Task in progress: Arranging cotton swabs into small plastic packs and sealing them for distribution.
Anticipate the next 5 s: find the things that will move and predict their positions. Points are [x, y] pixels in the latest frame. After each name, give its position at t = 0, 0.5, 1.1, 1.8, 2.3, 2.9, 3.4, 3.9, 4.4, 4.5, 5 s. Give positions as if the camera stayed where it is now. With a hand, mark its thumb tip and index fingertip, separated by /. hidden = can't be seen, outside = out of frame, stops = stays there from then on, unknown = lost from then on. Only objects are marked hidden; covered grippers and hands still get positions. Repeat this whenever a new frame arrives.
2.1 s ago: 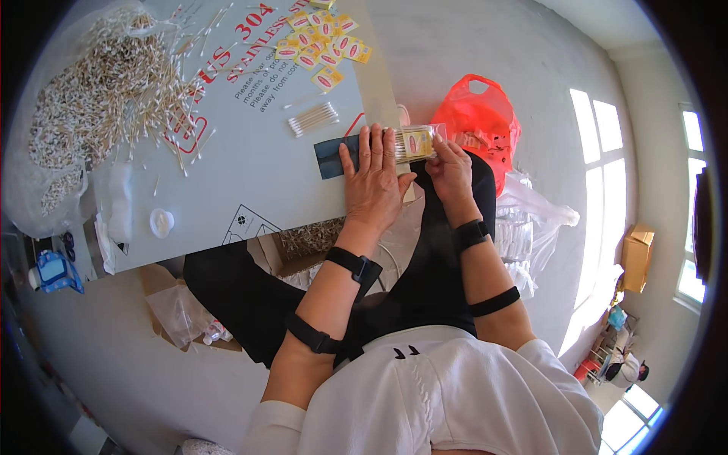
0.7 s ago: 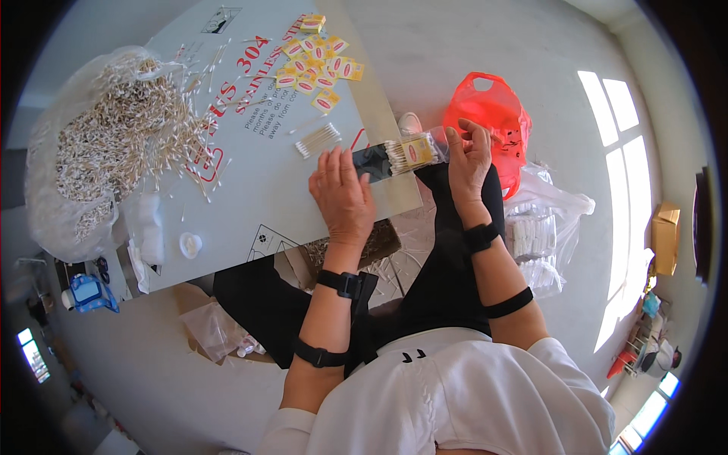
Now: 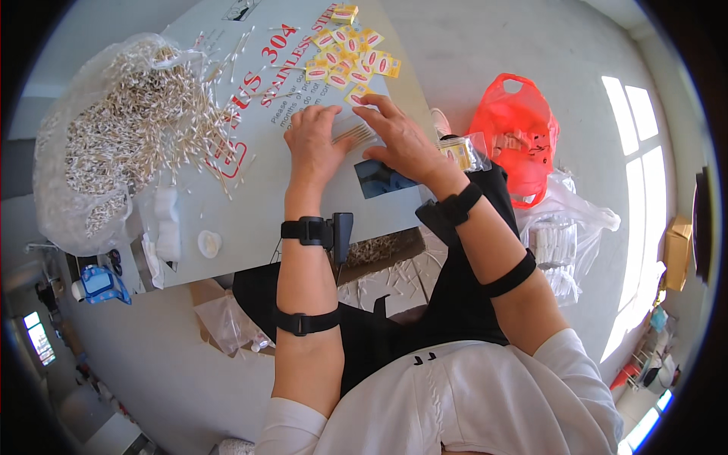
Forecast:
row of cotton swabs: [354, 135] [362, 162] [370, 161] [359, 171] [357, 172] [357, 172] [354, 172] [360, 169] stops
single cotton swab: hidden [243, 171] [243, 171] [243, 171] [263, 165] [316, 172] [316, 172] [316, 172] hidden hidden hidden
single cotton swab: hidden hidden hidden hidden hidden [271, 156] [309, 167] [309, 167] hidden hidden hidden
single cotton swab: hidden hidden hidden hidden hidden hidden [243, 169] [310, 156] hidden hidden hidden
left hand: [345, 139]/[339, 113] [356, 173]/[352, 155] [383, 195]/[352, 155] [343, 188]/[316, 158] [258, 178]/[257, 176] [273, 167]/[266, 165] [246, 185]/[238, 185] [300, 175]/[275, 163] [346, 146]/[342, 141] [364, 150]/[362, 140] [239, 141]/[225, 155]
right hand: [368, 144]/[358, 110] [373, 174]/[365, 154] [386, 178]/[380, 150] [383, 185]/[381, 168] [385, 181]/[384, 166] [386, 182]/[384, 165] [384, 182]/[383, 165] [388, 171]/[391, 147] [389, 152]/[384, 134] [395, 149]/[389, 130] [383, 158]/[384, 141]

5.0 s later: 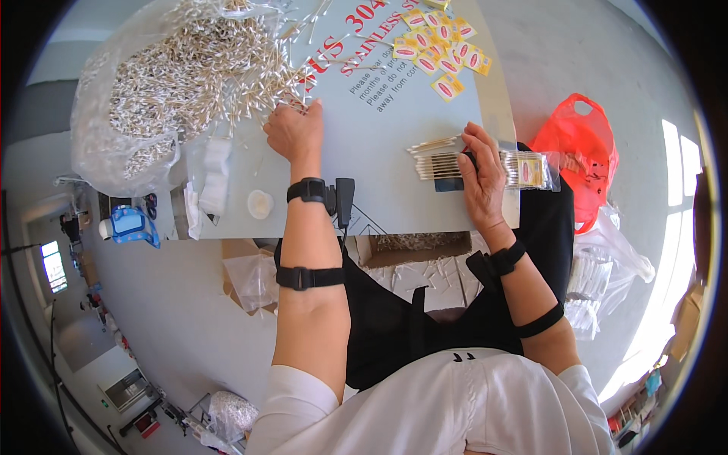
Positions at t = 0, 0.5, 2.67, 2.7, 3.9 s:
left hand: [310, 104]/[292, 115] [314, 129]/[311, 131] [398, 140]/[390, 109] [403, 140]/[394, 109] [433, 150]/[429, 129]
right hand: [461, 154]/[465, 137] [463, 155]/[466, 138] [469, 133]/[460, 115] [469, 134]/[459, 115] [474, 143]/[471, 129]

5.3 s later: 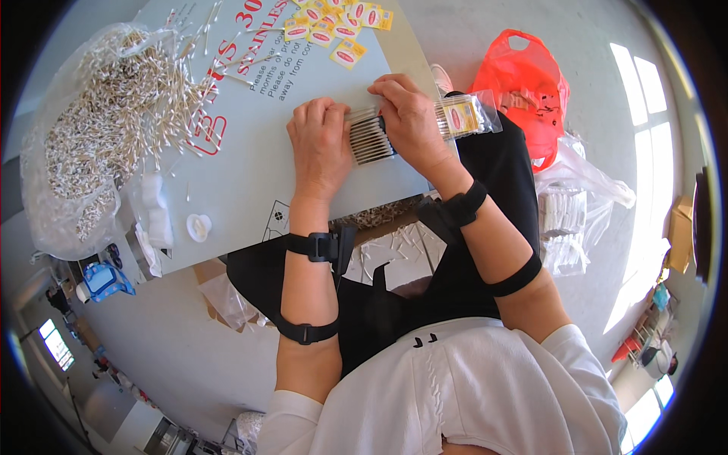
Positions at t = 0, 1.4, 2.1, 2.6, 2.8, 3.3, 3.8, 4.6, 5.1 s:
row of cotton swabs: [367, 136] [363, 134] [365, 135] [363, 135] [363, 134] [363, 134] [363, 136] [364, 139] [365, 151]
single cotton swab: hidden hidden hidden hidden hidden hidden hidden [350, 116] [341, 94]
right hand: [384, 98]/[374, 90] [397, 154]/[394, 149] [395, 148]/[390, 139] [393, 144]/[387, 131] [392, 145]/[388, 134] [387, 132]/[382, 125] [384, 118]/[384, 113] [372, 109]/[372, 105] [386, 134]/[381, 116]

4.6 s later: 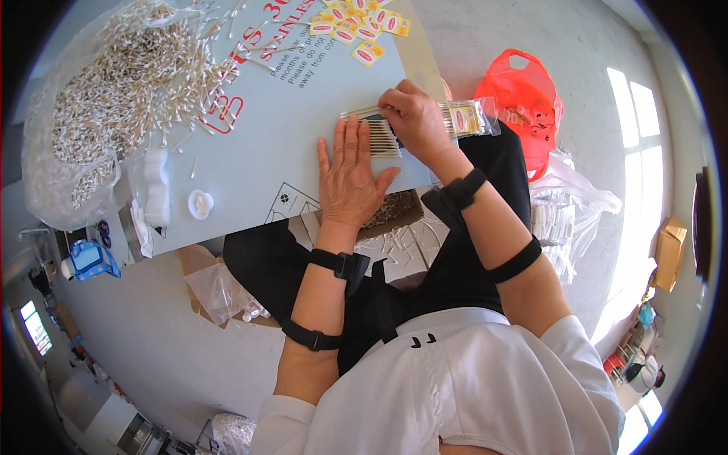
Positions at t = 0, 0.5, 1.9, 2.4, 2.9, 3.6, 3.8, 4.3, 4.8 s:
row of cotton swabs: [374, 133] [376, 142] hidden [427, 123] [433, 123] [423, 123] [417, 122] [417, 123] [427, 121]
single cotton swab: [364, 110] [361, 87] stops
left hand: [396, 168]/[361, 121] [377, 145]/[349, 113] unknown
right hand: [384, 106]/[385, 103] [397, 129]/[394, 112] [451, 111]/[446, 88] [451, 112]/[446, 90] [449, 114]/[445, 90] [475, 112]/[464, 112] [467, 117]/[461, 117] [456, 116]/[457, 117] [453, 118]/[458, 117]

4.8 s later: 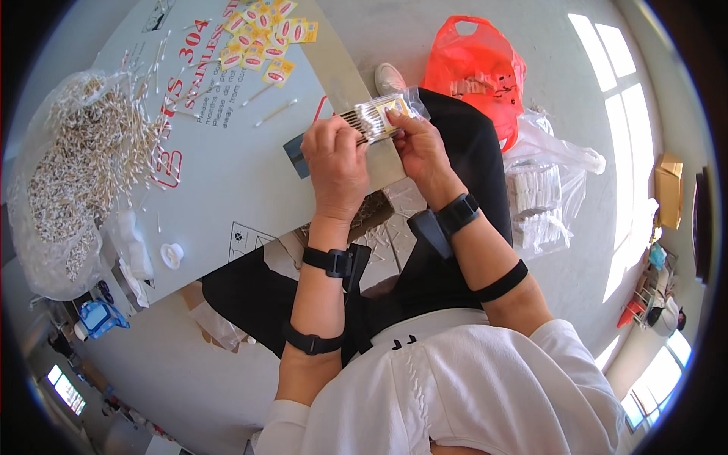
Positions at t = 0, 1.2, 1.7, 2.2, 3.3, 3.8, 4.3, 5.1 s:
clear plastic swab pack with yellow label: [390, 115] [397, 110] [399, 106] [403, 105] [419, 98] [408, 144] [349, 175] [359, 174]
row of cotton swabs: [357, 124] [369, 122] [382, 115] hidden hidden hidden hidden hidden
left hand: [365, 148]/[362, 137] [334, 136]/[311, 111] [349, 127]/[319, 105] [369, 107]/[349, 81] [348, 107]/[362, 97] [407, 179]/[414, 139] [342, 176]/[340, 169] [373, 159]/[369, 151]
right hand: [388, 110]/[396, 108] [376, 120]/[381, 107] [378, 118]/[382, 107] [378, 103]/[382, 98] [412, 86]/[403, 75] [410, 121]/[387, 121] [362, 154]/[349, 182] [374, 175]/[365, 157]

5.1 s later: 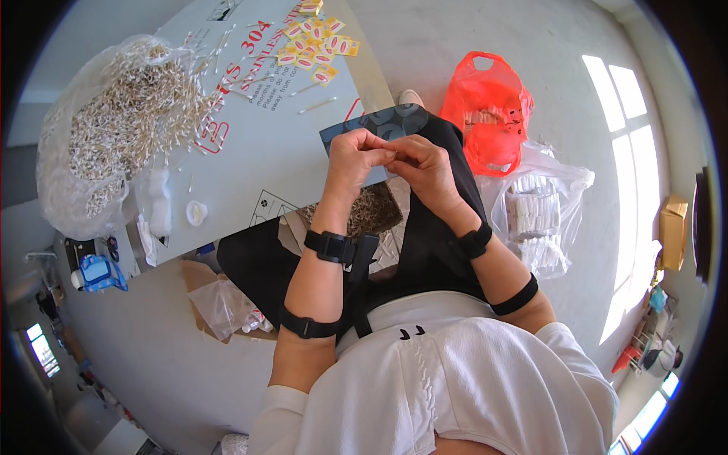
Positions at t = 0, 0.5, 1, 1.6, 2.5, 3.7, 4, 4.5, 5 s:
left hand: [392, 152]/[389, 146] [383, 147]/[382, 146] [375, 157]/[376, 153] [362, 174]/[357, 168] [358, 167]/[353, 165] [364, 172]/[367, 164] [363, 170]/[361, 171] [358, 161]/[355, 164] [360, 168]/[358, 162]
right hand: [391, 165]/[386, 148] [393, 161]/[386, 148] [392, 170]/[391, 164] [392, 167]/[396, 162] [391, 162]/[395, 156] [389, 167]/[393, 162] [389, 168]/[396, 167] [382, 158]/[389, 156] [380, 161]/[386, 160]

